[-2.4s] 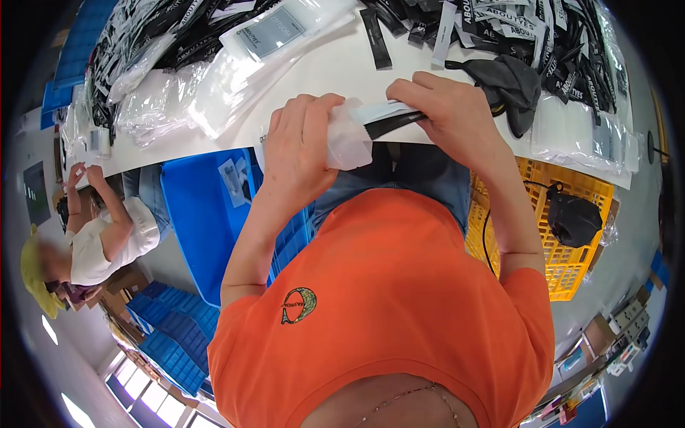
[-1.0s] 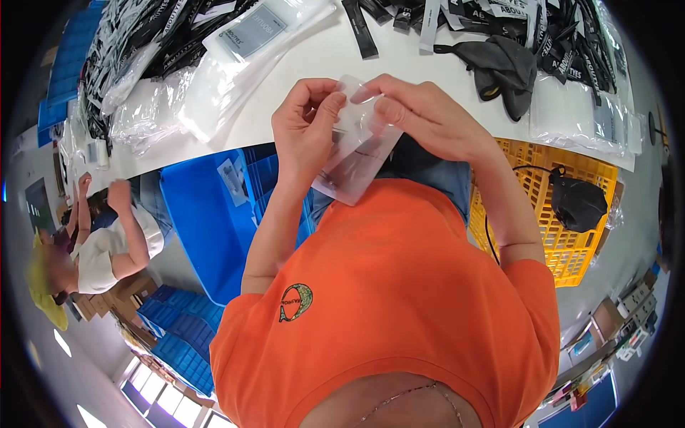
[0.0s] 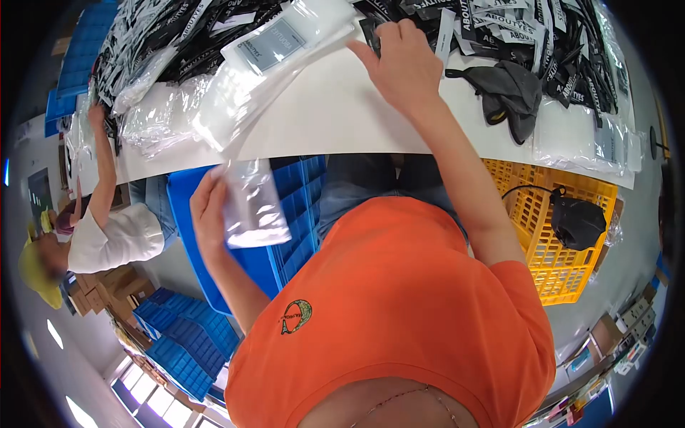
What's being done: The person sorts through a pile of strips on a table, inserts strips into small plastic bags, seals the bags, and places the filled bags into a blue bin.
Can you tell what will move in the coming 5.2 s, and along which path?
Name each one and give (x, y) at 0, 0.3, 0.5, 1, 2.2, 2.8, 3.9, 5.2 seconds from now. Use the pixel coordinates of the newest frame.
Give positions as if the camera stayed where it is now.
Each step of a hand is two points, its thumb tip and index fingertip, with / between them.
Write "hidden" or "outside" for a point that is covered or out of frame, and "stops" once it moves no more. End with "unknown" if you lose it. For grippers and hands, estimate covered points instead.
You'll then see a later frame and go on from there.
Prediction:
frosted plastic zip bag: (287, 39) (287, 39) (293, 27) (317, 90) (363, 130) (344, 132) (374, 140) (275, 194)
black and white strips: hidden (429, 43) (450, 33) (432, 67) (398, 120) (372, 129) (379, 154) (277, 198)
left hand: (222, 184)/(225, 166) (228, 119)/(225, 101) (304, 14)/outside (306, 31)/(304, 26) (387, 152)/(380, 121) (369, 143)/(351, 78) (374, 112)/(375, 105) (244, 169)/(255, 157)
right hand: (357, 52)/(378, 48) (418, 54)/(427, 40) (437, 49)/(461, 41) (394, 77)/(396, 68) (405, 114)/(392, 96) (408, 128)/(400, 93) (392, 116)/(392, 106) (448, 36)/(450, 27)

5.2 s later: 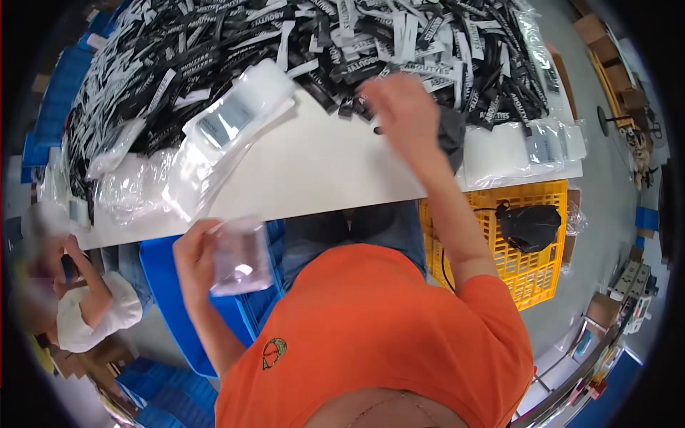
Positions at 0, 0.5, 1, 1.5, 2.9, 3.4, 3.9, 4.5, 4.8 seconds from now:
frosted plastic zip bag: (238, 110) (238, 110) (230, 100) (308, 205) (303, 198) (302, 204) (306, 210) (309, 219) (318, 211)
black and white strips: hidden (364, 80) (373, 131) (338, 155) (323, 198) (321, 177) (335, 173) (319, 166) (326, 181)
left hand: (212, 237)/(220, 226) (230, 127)/(217, 111) (213, 77)/(207, 82) (301, 177)/(302, 173) (311, 210)/(305, 165) (319, 207)/(300, 156) (332, 204)/(305, 151) (339, 205)/(304, 152) (308, 185)/(310, 179)
right hand: (366, 102)/(367, 94) (349, 91)/(379, 83) (355, 136)/(361, 118) (319, 181)/(324, 173) (340, 166)/(331, 156) (342, 175)/(332, 167) (344, 183)/(337, 152) (335, 182)/(329, 169) (344, 171)/(337, 157)

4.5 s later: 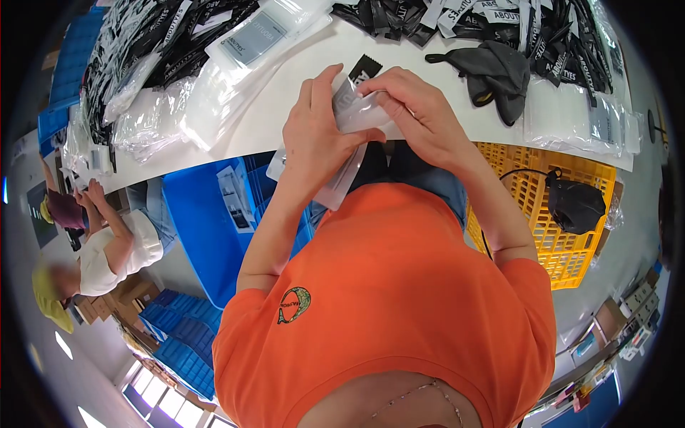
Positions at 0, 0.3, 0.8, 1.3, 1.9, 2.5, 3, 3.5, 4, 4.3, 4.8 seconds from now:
frosted plastic zip bag: (342, 148) (354, 140) (353, 139) (330, 150) (313, 142) (226, 213) hidden hidden hidden hidden hidden
black and white strips: (359, 86) (367, 103) (351, 147) (325, 164) (325, 158) (228, 217) hidden hidden hidden hidden hidden
black and white strips: hidden hidden hidden hidden hidden hidden (431, 16) (407, 46) (425, 41) (440, 38) (464, 34)
left hand: (380, 135)/(341, 70) (345, 109)/(347, 102) (338, 98)/(339, 91) (313, 100)/(312, 92) (307, 116)/(317, 113) (194, 194)/(197, 186) (354, 30)/(352, 23) (398, 78)/(390, 76) (365, 19)/(360, 2) (383, 51)/(380, 38) outside
right hand: (378, 106)/(371, 90) (390, 93)/(383, 75) (397, 82)/(382, 65) (366, 105)/(350, 69) (325, 108)/(318, 111) (326, 108)/(310, 100) (445, 14)/(436, 9) (386, 48)/(388, 48) (409, 21)/(410, 24) (412, 30)/(411, 30) (432, 33)/(428, 32)

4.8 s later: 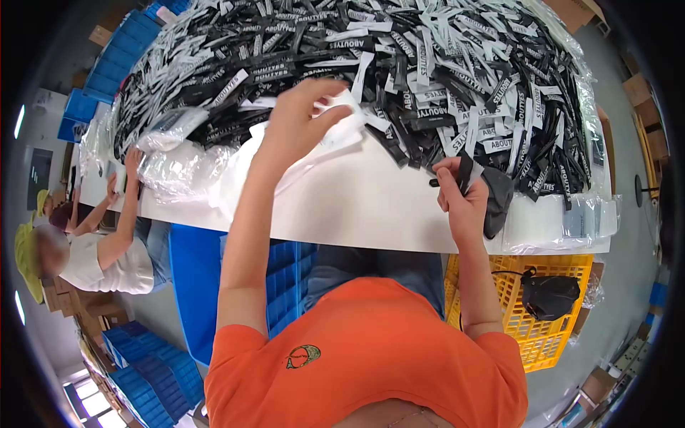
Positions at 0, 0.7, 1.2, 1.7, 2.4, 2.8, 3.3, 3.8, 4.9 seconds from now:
frosted plastic zip bag: (321, 126) (342, 175) (368, 240) (343, 234) (352, 241) (361, 227) (356, 219) (359, 251) (376, 232)
black and white strips: (462, 174) (406, 175) (395, 196) (415, 193) (395, 218) (374, 218) (388, 216) (365, 244) (381, 243)
left hand: (344, 111)/(341, 95) (333, 145)/(334, 137) (360, 216)/(360, 208) (370, 199)/(375, 204) (358, 251)/(364, 217) (366, 236)/(366, 189) (396, 237)/(384, 184) (362, 204)/(365, 199) (371, 209)/(372, 209)
right hand: (439, 172)/(436, 171) (390, 169)/(388, 156) (371, 210)/(379, 213) (392, 198)/(388, 194) (402, 218)/(400, 210) (394, 210)/(389, 201) (423, 174)/(408, 164) (396, 213)/(386, 202) (388, 211)/(389, 212)

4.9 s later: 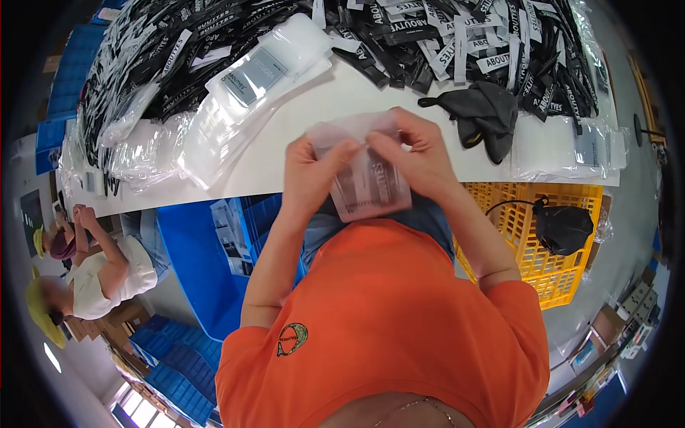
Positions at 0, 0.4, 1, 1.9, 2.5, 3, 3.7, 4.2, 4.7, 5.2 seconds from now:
frosted plastic zip bag: (362, 167) (344, 187) hidden hidden hidden hidden hidden hidden hidden hidden
black and white strips: (368, 180) (351, 189) hidden hidden hidden hidden hidden hidden hidden hidden
frosted plastic zip bag: (268, 66) (268, 66) (268, 66) (256, 66) (310, 144) (231, 241) (274, 237) (217, 258) (356, 196) (372, 175)
black and white strips: hidden hidden hidden (437, 72) (401, 97) (400, 100) (368, 115) (307, 164) (436, 123) (419, 146)
left hand: (349, 141)/(351, 141) (300, 152)/(312, 136) (233, 125)/(228, 102) (237, 33)/(229, 42) (283, 105)/(278, 105) (206, 216)/(212, 214) (256, 211)/(256, 216) (201, 226)/(199, 216) (349, 150)/(344, 150) (375, 172)/(383, 169)
right hand: (370, 140)/(373, 141) (349, 138)/(347, 143) (424, 40)/(413, 30) (446, 60)/(446, 61) (376, 100)/(377, 97) (381, 103)/(379, 103) (352, 113)/(360, 114) (284, 169)/(275, 159) (398, 132)/(402, 125) (392, 174)/(396, 173)

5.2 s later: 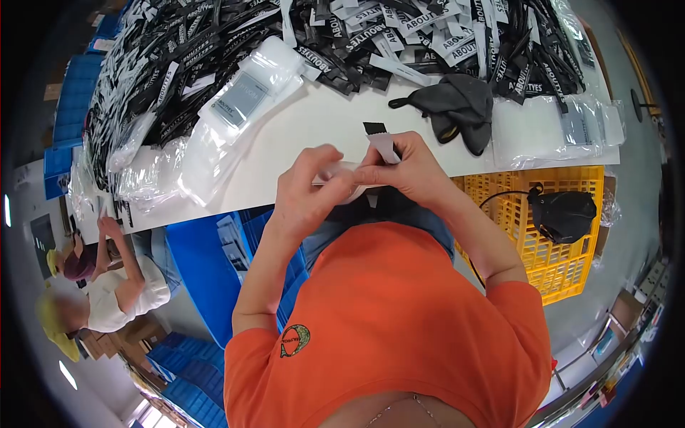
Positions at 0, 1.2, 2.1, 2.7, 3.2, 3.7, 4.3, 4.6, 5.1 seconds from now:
frosted plastic zip bag: (342, 180) (313, 184) (335, 182) (337, 178) (322, 184) (330, 181) (231, 257) hidden hidden
black and white strips: (381, 147) (341, 159) (341, 196) (346, 189) (329, 193) (336, 196) (235, 260) hidden hidden
black and white strips: hidden hidden hidden hidden hidden hidden hidden (378, 58) (385, 91)
left hand: (345, 177)/(348, 173) (321, 191)/(320, 141) (320, 153)/(322, 150) (332, 155)/(336, 151) (295, 154)/(304, 156) (314, 159)/(310, 160) (211, 240)/(214, 234) (227, 158)/(223, 142) (229, 58)/(225, 62)
right hand: (357, 176)/(362, 175) (366, 137)/(343, 128) (360, 144)/(348, 139) (346, 153)/(355, 157) (331, 151)/(338, 149) (331, 156)/(341, 152) (399, 70)/(398, 53) (316, 60)/(323, 50) (367, 95)/(371, 90)

